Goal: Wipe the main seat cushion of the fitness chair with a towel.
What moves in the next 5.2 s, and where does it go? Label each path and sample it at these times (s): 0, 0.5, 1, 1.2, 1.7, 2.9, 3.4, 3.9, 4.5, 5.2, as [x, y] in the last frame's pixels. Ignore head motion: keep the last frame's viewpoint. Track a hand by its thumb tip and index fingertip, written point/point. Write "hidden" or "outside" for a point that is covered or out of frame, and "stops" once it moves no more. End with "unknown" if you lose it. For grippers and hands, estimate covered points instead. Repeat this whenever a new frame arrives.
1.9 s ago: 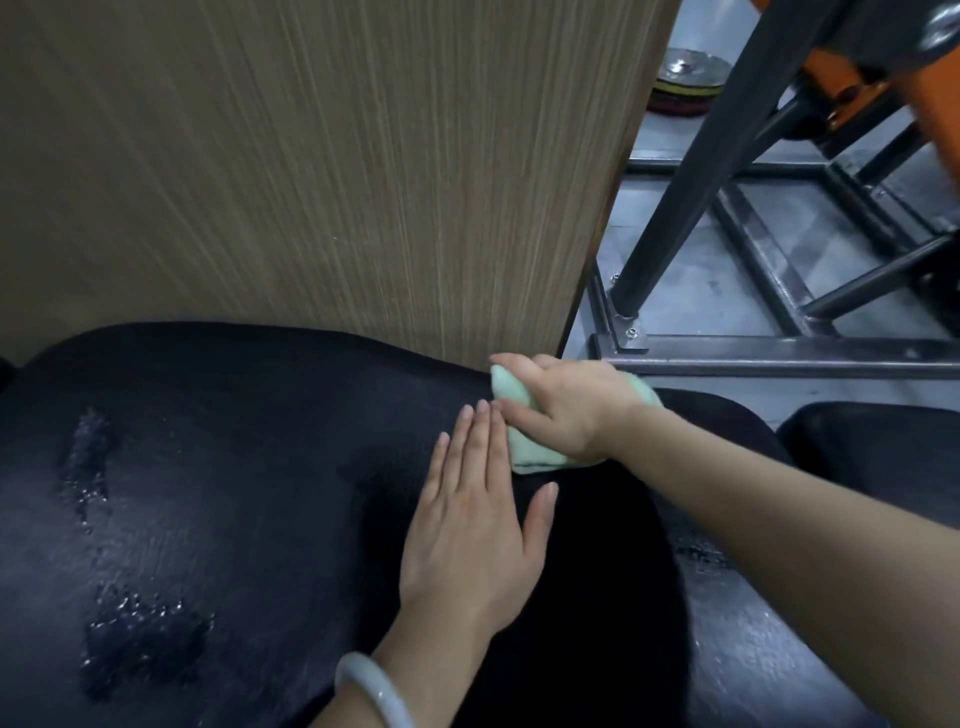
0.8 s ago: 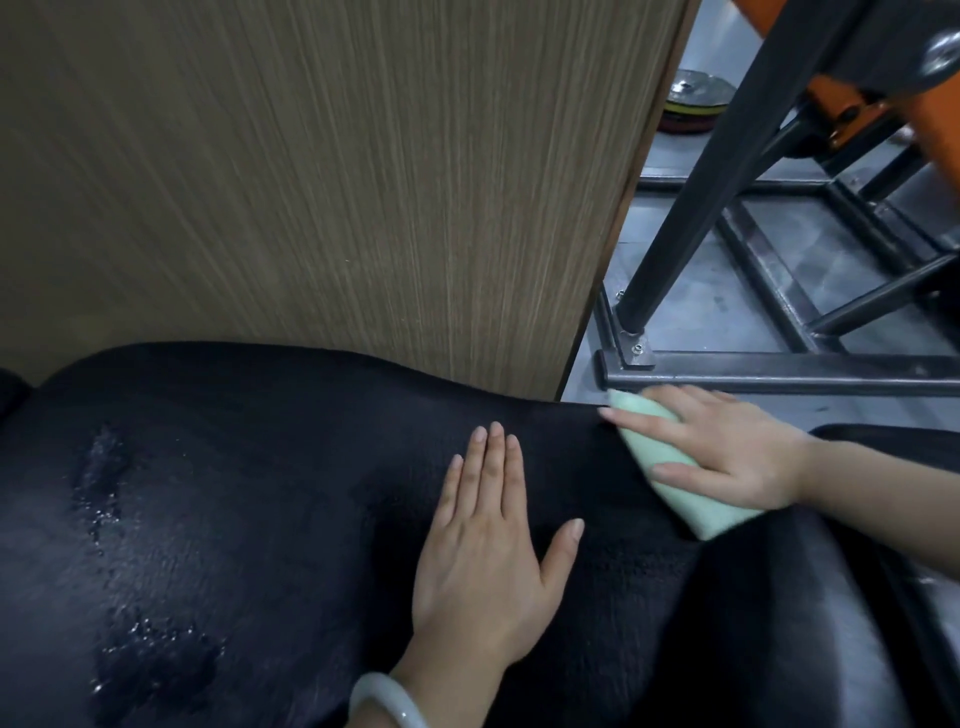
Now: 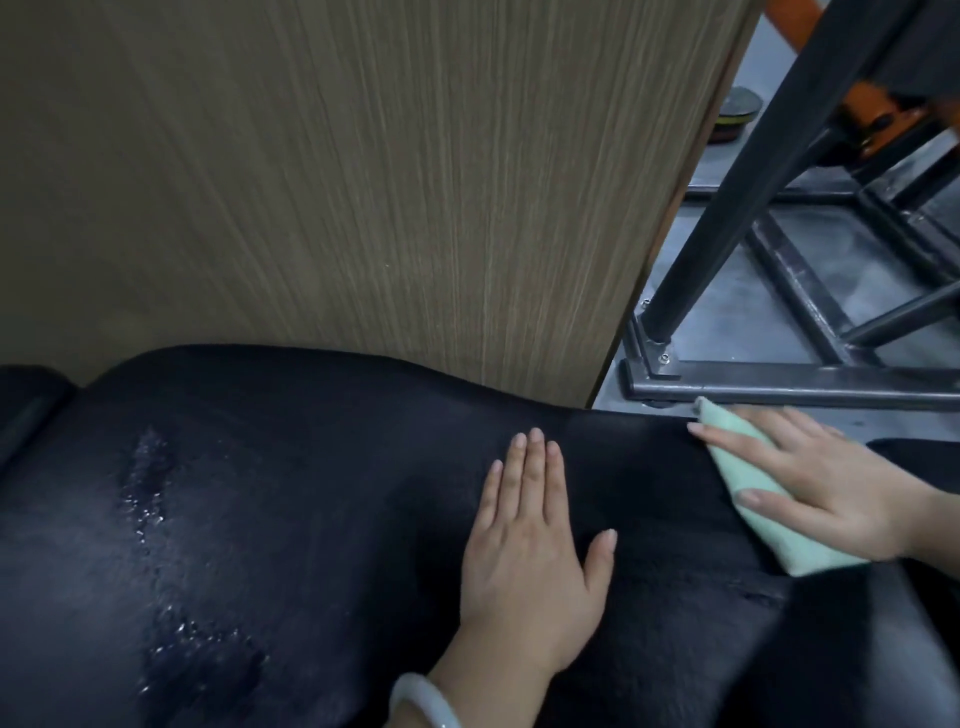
light green towel: [783, 489] [486, 426] [727, 471] [745, 473] [438, 409] [404, 412] [455, 445] [385, 409] [314, 386] [269, 392]
left hand: [599, 519]/[539, 460] [423, 478]/[381, 430] [406, 476]/[368, 429] [410, 476]/[373, 421] [413, 476]/[370, 418] [398, 467]/[333, 406] [357, 473]/[329, 396] [354, 478]/[325, 410] [357, 492]/[307, 420] [58, 531]/[55, 455]
right hand: [729, 488]/[686, 422] [418, 430]/[398, 365] [685, 457]/[663, 397] [694, 442]/[675, 385] [380, 404]/[359, 349] [341, 421]/[325, 366] [370, 443]/[373, 386] [323, 411]/[299, 362] [267, 392]/[228, 359] [201, 408]/[196, 361]

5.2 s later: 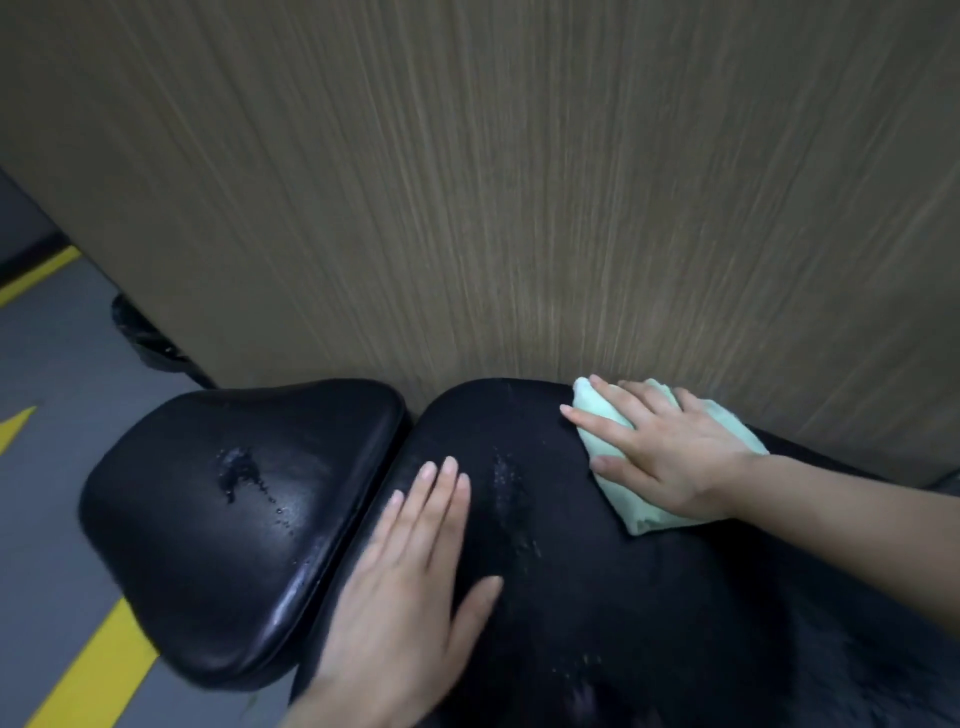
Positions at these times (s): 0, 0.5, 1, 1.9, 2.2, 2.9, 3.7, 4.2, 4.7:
light green towel: [660, 453] [586, 457] [588, 439] [554, 424] [502, 419] [500, 425] [455, 433] [574, 521] [701, 537]
left hand: [488, 561]/[455, 480] [433, 583]/[418, 479] [441, 558]/[427, 495] [447, 564]/[429, 497] [451, 571]/[432, 499] [445, 562]/[428, 494] [445, 562]/[417, 484] [452, 569]/[424, 487] [443, 576]/[423, 479]
right hand: [603, 461]/[563, 406] [524, 474]/[491, 416] [540, 445]/[506, 393] [519, 434]/[478, 387] [465, 429]/[424, 387] [458, 421]/[430, 364] [399, 444]/[370, 401] [495, 516]/[492, 454] [620, 487]/[642, 421]

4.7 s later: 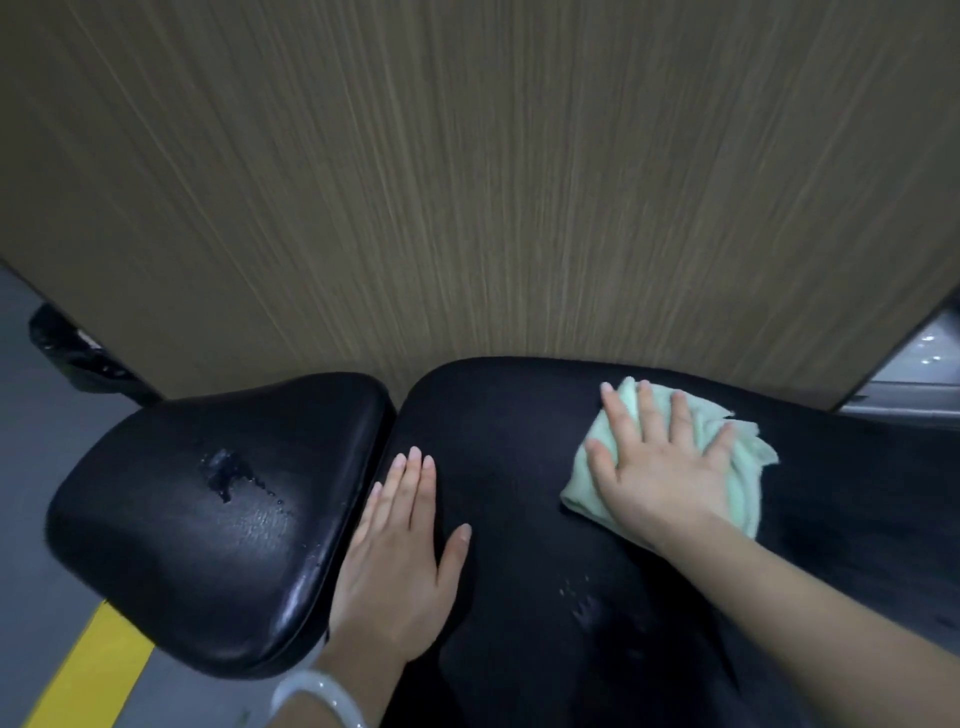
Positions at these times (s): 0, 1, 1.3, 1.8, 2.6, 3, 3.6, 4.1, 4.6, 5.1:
light green towel: [667, 465] [794, 535] [734, 524] [877, 544] [809, 589] outside outside outside outside outside
left hand: [459, 525]/[423, 450] [485, 523]/[433, 462] [590, 563]/[535, 508] [591, 591]/[525, 508] [598, 579]/[531, 501] [873, 620]/[792, 509] [849, 607]/[786, 522] [868, 612]/[801, 515] [847, 607]/[787, 522] [858, 613]/[792, 520]
right hand: [598, 434]/[610, 377] [713, 508]/[697, 435] [660, 481]/[664, 423] [800, 508]/[780, 432] [721, 581]/[687, 488] [948, 571]/[901, 477] [899, 541]/[861, 460] outside outside outside

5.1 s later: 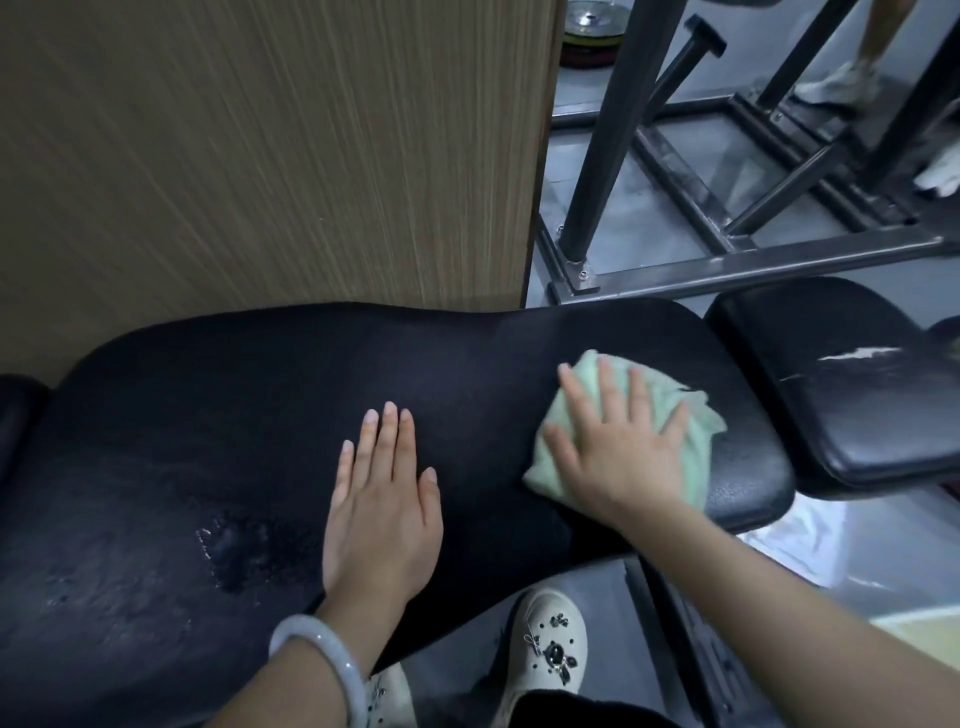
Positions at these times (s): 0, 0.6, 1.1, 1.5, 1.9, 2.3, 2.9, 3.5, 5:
light green towel: [626, 440] [708, 393] [724, 457] [634, 502] [553, 525] [523, 518] [491, 497] [620, 468] [694, 460]
left hand: [424, 469]/[397, 410] [425, 467]/[399, 411] [424, 467]/[398, 410] [422, 469]/[397, 406] [421, 468]/[397, 405] [415, 468]/[396, 401] [366, 429]/[352, 373] [277, 479]/[266, 429] [492, 443]/[465, 381]
right hand: [551, 420]/[566, 362] [647, 374]/[654, 324] [666, 417]/[700, 374] [574, 462]/[627, 421] [505, 475]/[552, 422] [498, 535]/[474, 463] [430, 505]/[419, 441] [576, 522]/[538, 442] [660, 523]/[620, 438]

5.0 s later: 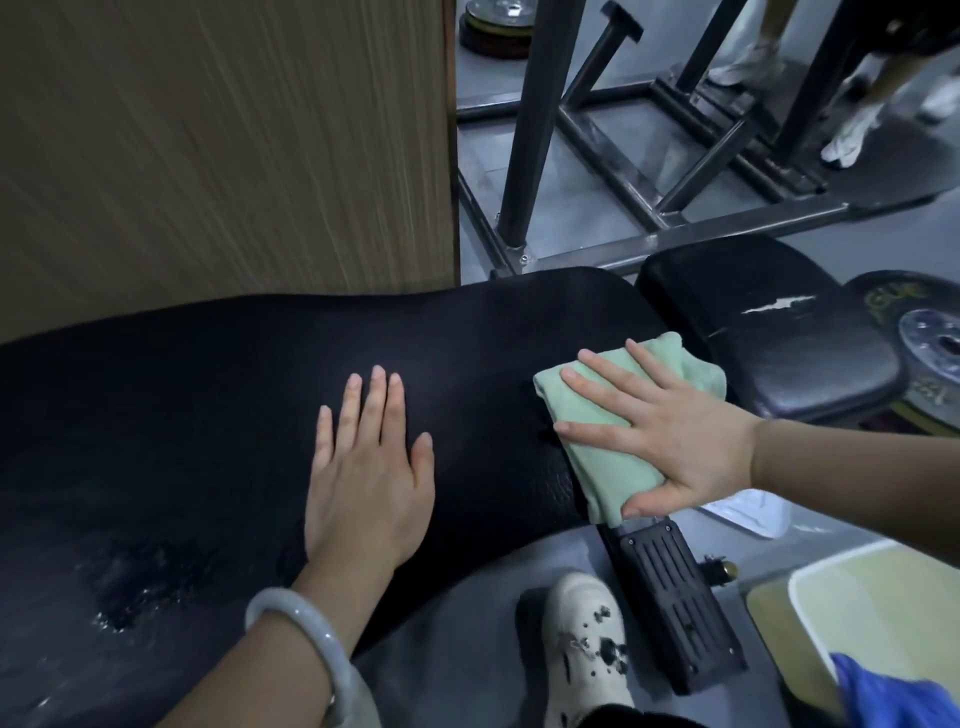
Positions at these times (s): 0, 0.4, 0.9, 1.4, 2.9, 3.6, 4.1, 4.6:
light green towel: [630, 423] [582, 445] [548, 463] [564, 459] [455, 459] [428, 497] [463, 474] [483, 464]
left hand: [417, 427]/[386, 364] [421, 431]/[386, 364] [416, 431]/[384, 364] [415, 430]/[385, 364] [323, 372]/[344, 347] [542, 525]/[467, 436] [554, 466]/[500, 422] [581, 460]/[527, 404]
right hand: [601, 491]/[557, 410] [499, 503]/[501, 418] [454, 451]/[464, 391] [502, 554]/[448, 479] [411, 403]/[413, 341] [590, 350]/[575, 294] [580, 340]/[570, 295] [574, 342]/[569, 295]

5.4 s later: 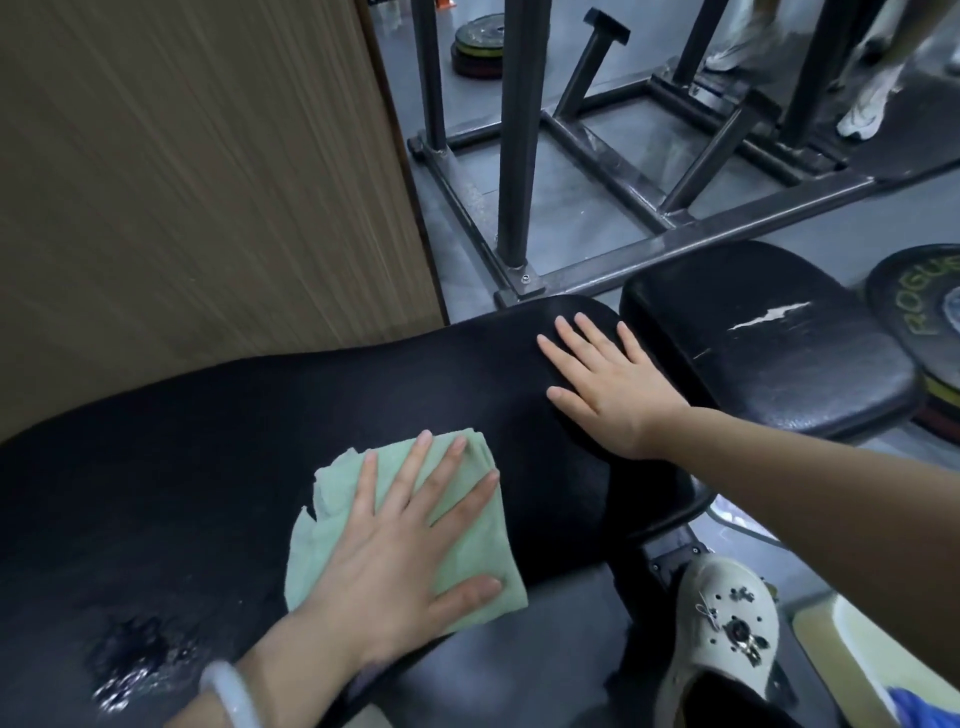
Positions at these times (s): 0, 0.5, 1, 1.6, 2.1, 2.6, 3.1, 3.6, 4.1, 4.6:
light green towel: [405, 537] [436, 509] [402, 425] [351, 445] [205, 577] [161, 580] outside outside outside outside
left hand: [497, 574]/[492, 479] [529, 497]/[484, 450] [483, 400]/[449, 338] [422, 396]/[364, 355] [285, 513]/[239, 466] [235, 537]/[211, 460] [3, 644]/outside outside outside outside
right hand: [554, 387]/[542, 328] [555, 386]/[540, 327] [555, 381]/[540, 323] [538, 355]/[562, 310] [527, 366]/[562, 322] [412, 459]/[457, 395] [399, 463]/[452, 396] [255, 534]/[346, 433] [80, 626]/[134, 547] [81, 614]/[117, 545]

